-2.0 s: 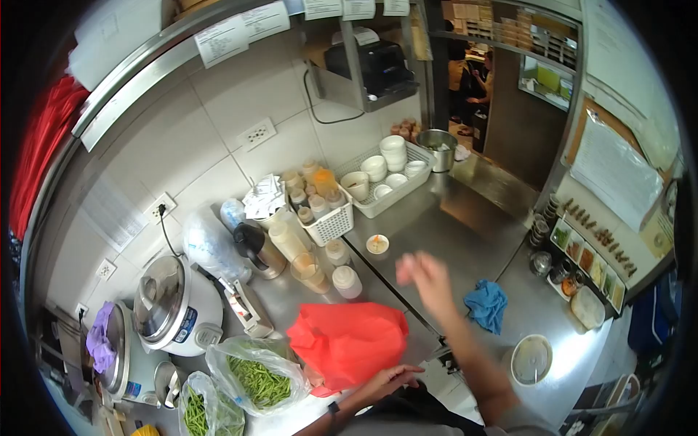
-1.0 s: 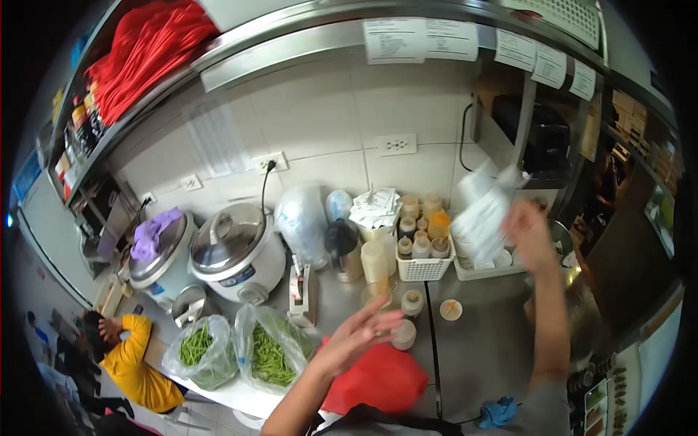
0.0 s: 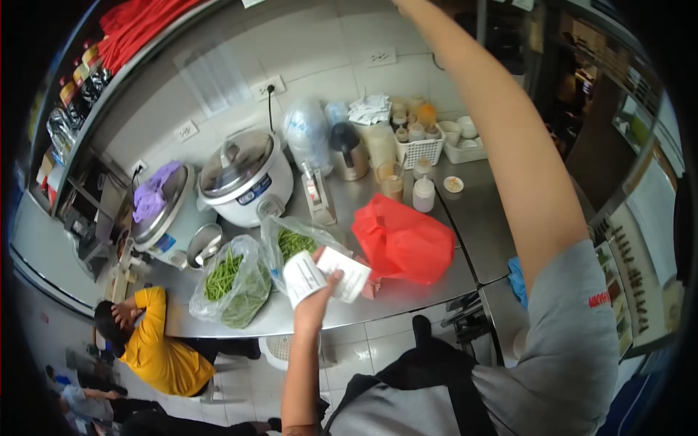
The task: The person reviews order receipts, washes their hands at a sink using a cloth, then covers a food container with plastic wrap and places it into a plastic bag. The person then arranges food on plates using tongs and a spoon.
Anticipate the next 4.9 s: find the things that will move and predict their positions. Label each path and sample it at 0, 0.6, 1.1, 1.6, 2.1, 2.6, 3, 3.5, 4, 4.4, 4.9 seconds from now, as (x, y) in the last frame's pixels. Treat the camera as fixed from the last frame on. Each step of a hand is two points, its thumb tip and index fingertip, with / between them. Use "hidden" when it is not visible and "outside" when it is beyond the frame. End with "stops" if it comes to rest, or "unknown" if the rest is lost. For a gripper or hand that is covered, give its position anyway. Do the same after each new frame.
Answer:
white paper order receipt: (342, 276) (347, 377) (349, 378) (352, 380) (304, 427) (269, 406) outside hidden hidden outside outside
white paper order receipt: (307, 280) (311, 382) (315, 373) (319, 363) (268, 415) (240, 386) (181, 414) outside outside outside outside
blue cleaning cloth: (517, 281) (517, 281) (517, 281) (517, 281) (495, 278) (292, 382) (210, 415) outside outside outside outside

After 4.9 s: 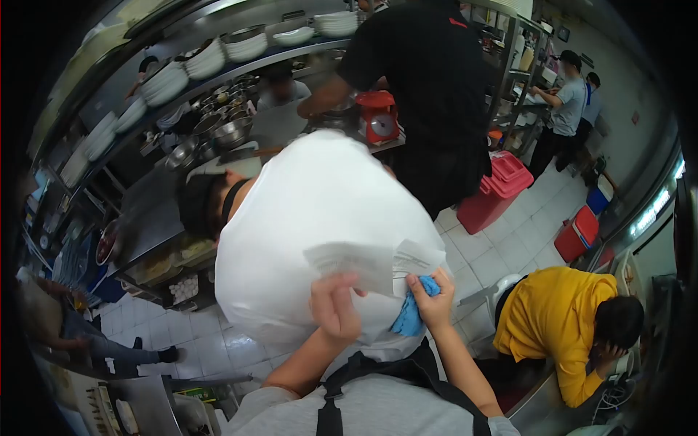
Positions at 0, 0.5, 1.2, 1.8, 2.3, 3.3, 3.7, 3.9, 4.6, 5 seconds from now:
white paper order receipt: (351, 267) (364, 142) outside outside hidden hidden hidden hidden hidden hidden
white paper order receipt: (418, 258) (537, 170) (462, 148) (556, 134) (561, 118) (566, 102) (544, 73) (548, 55) (526, 25) hidden
blue cleaning cloth: (414, 307) (528, 197) (478, 164) (547, 138) (549, 129) (572, 143) (578, 192) (580, 179) (582, 157) (588, 175)
left hand: (332, 285)/(341, 277) (365, 162)/(365, 145) (345, 3)/outside outside outside (565, 103)/(568, 102) (544, 74)/(545, 73) (546, 57)/(547, 57) (527, 26)/(523, 23) (583, 86)/(583, 86)
right hand: (413, 276)/(418, 275) (535, 179)/(531, 182) (479, 151)/(473, 139) (549, 136)/(549, 136) (547, 119)/(547, 119) (572, 136)/(571, 135) (581, 190)/(577, 191) (582, 178)/(578, 179) (585, 161)/(582, 161) (587, 173)/(589, 175)

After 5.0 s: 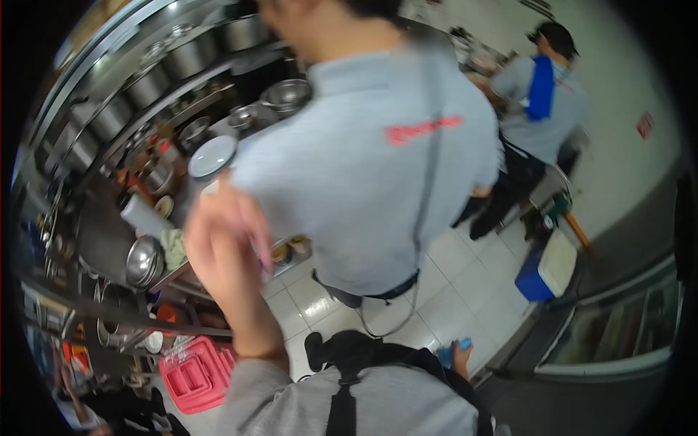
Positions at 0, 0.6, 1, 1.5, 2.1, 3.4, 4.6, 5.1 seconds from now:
blue cleaning cloth: (452, 352) (507, 277) (566, 314) (594, 152) (538, 100) (539, 117) (531, 112) (534, 111)
left hand: (235, 200)/(246, 193) (612, 196)/(617, 192) (572, 210)/(572, 198) (593, 151)/(592, 151) (572, 142)/(570, 143) (530, 109)/(531, 111) (528, 107)/(520, 108) (532, 104)/(529, 112)
right hand: (457, 339)/(467, 339) (514, 272)/(517, 277) (570, 306)/(571, 313) (597, 152)/(598, 152) (537, 96)/(535, 88) (535, 102)/(533, 101) (535, 105)/(528, 107) (534, 104)/(529, 106)

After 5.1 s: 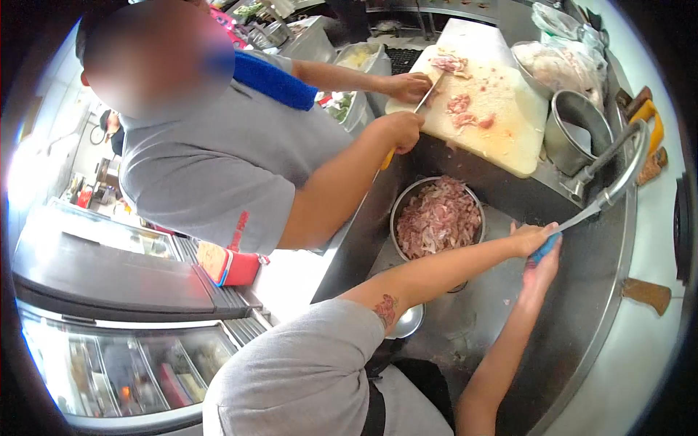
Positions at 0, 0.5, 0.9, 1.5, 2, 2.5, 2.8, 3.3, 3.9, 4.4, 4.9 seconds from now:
blue cleaning cloth: (544, 247) (549, 264) (538, 233) (514, 269) (543, 260) (523, 256) (525, 244) (540, 244) (550, 256) (527, 261) (543, 272)
left hand: (554, 229)/(541, 237) (557, 263)/(553, 258) (544, 209)/(538, 231) (566, 267)/(550, 266) (545, 239)/(530, 246) (535, 237)/(526, 239) (532, 208)/(534, 225) (538, 226)/(548, 232) (553, 241)/(542, 238) (568, 228)/(553, 229) (549, 279)/(538, 268)
right hand: (561, 238)/(549, 227) (552, 246)/(546, 240) (542, 224)/(543, 221) (551, 265)/(540, 252) (569, 253)/(556, 249) (545, 248)/(537, 243) (535, 226)/(532, 230) (537, 222)/(544, 212) (577, 247)/(566, 240) (555, 247)/(542, 232) (559, 258)/(549, 253)

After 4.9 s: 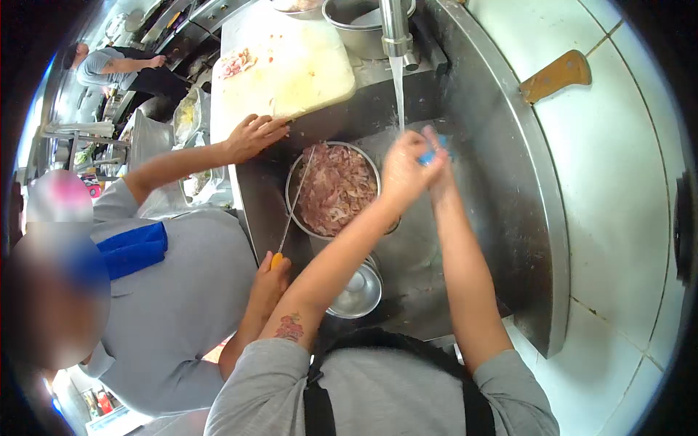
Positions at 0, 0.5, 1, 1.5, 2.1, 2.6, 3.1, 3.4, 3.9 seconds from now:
blue cleaning cloth: (432, 154) (408, 149) (397, 153) (407, 139) (407, 124) (422, 175) (424, 227) hidden hidden
left hand: (439, 156)/(424, 155) (395, 137)/(394, 132) (396, 160)/(390, 151) (402, 147)/(402, 131) (407, 126)/(400, 101) (404, 184)/(408, 147) (422, 187)/(421, 201) (458, 248)/(435, 261) (432, 335)/(430, 333)
right hand: (438, 129)/(426, 133) (405, 123)/(406, 128) (395, 126)/(396, 138) (381, 64)/(381, 64) (423, 84)/(426, 81) (445, 153)/(436, 158) (456, 216)/(452, 202) (438, 229)/(426, 232) (406, 287)/(399, 287)

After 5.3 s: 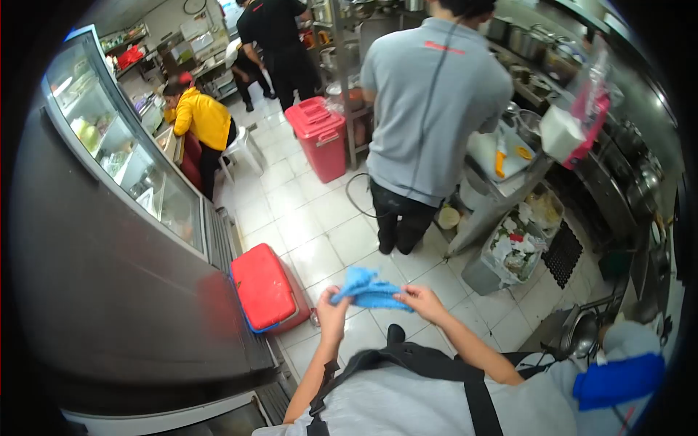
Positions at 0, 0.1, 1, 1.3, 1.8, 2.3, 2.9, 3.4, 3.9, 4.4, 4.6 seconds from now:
blue cleaning cloth: (368, 291) (343, 265) (251, 137) (240, 133) (234, 97) (239, 70) (227, 64) (230, 70) (216, 65) (191, 71) (189, 73)
left hand: (351, 295)/(343, 295) (327, 273)/(317, 274) (243, 137)/(250, 133) (229, 128)/(238, 128) (227, 106)/(228, 104) (233, 75)/(234, 74) (219, 65)/(219, 67) (214, 71)/(215, 73) (186, 72)/(185, 73) (154, 88)/(150, 85) (149, 92)/(144, 91)
right hand: (394, 297)/(392, 292) (371, 274)/(369, 271) (256, 134)/(252, 142) (238, 133)/(240, 134) (236, 94)/(241, 92) (243, 68)/(243, 63) (234, 57)/(233, 60) (230, 68)/(229, 70) (217, 64)/(215, 64) (192, 70)/(190, 69) (191, 71)/(189, 71)

